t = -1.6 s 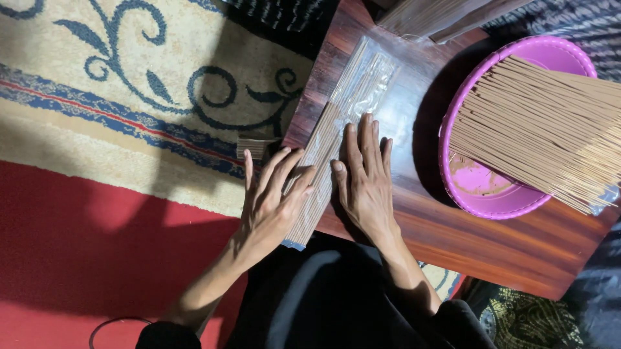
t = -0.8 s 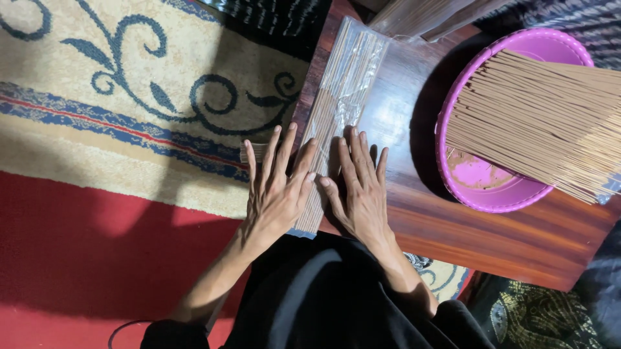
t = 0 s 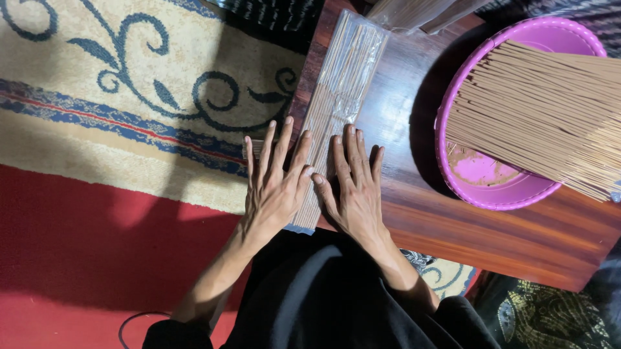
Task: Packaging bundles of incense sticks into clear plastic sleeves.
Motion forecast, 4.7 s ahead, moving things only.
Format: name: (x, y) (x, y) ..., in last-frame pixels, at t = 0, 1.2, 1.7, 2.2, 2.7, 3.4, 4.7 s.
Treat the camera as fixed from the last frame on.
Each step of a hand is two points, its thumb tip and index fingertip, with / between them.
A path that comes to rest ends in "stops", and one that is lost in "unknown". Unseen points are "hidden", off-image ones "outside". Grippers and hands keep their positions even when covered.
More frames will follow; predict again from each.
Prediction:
left hand: (311, 166)/(312, 134) (308, 176)/(318, 156) (307, 175)/(319, 156) (306, 183)/(321, 157) (304, 191)/(322, 161) (302, 188)/(311, 161) (496, 261)/(501, 193)
right hand: (313, 176)/(334, 137) (309, 186)/(323, 152) (317, 185)/(327, 151) (315, 188)/(328, 151) (309, 203)/(323, 162) (308, 204)/(323, 161) (485, 247)/(485, 182)

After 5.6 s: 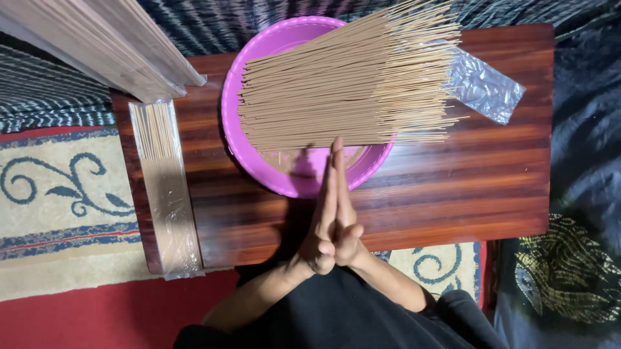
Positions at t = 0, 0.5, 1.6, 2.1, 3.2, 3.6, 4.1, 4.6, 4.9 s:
single incense stick: hidden hidden hidden hidden (363, 164) (382, 193) (354, 217) (303, 230) (290, 232)
left hand: (334, 201)/(325, 141) (343, 236)/(320, 155) (297, 197)/(285, 203) (299, 163)/(296, 151) (297, 172)/(304, 167) (290, 198)/(288, 191) (300, 234)/(298, 215) (290, 234)/(298, 229) (301, 235)/(307, 228)
right hand: (349, 234)/(341, 147) (313, 241)/(317, 153) (334, 197)/(337, 195) (331, 155)/(327, 146) (351, 169)/(345, 164) (354, 199)/(346, 191) (336, 220)/(327, 214) (314, 231)/(308, 229) (311, 234)/(310, 233)

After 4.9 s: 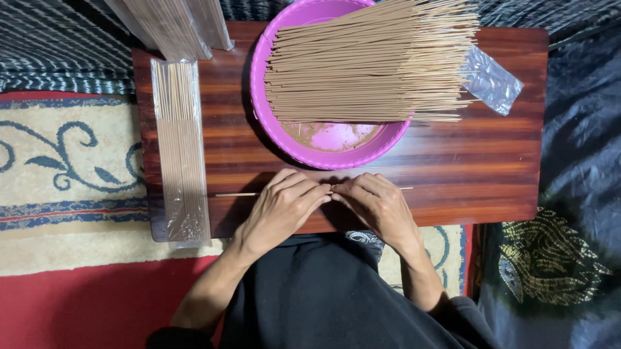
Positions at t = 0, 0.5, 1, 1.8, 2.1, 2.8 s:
single incense stick: (314, 192) (296, 188) (277, 188) (296, 191) (321, 189) (330, 189)
left hand: (325, 195)/(331, 188) (311, 190)/(314, 190) (297, 189)/(304, 188) (319, 196)/(324, 195) (306, 191)/(313, 192) (312, 194)/(321, 192)
right hand: (335, 195)/(334, 194) (351, 190)/(352, 188) (359, 189)/(360, 187) (337, 200)/(339, 188) (367, 191)/(367, 188) (340, 194)/(338, 186)

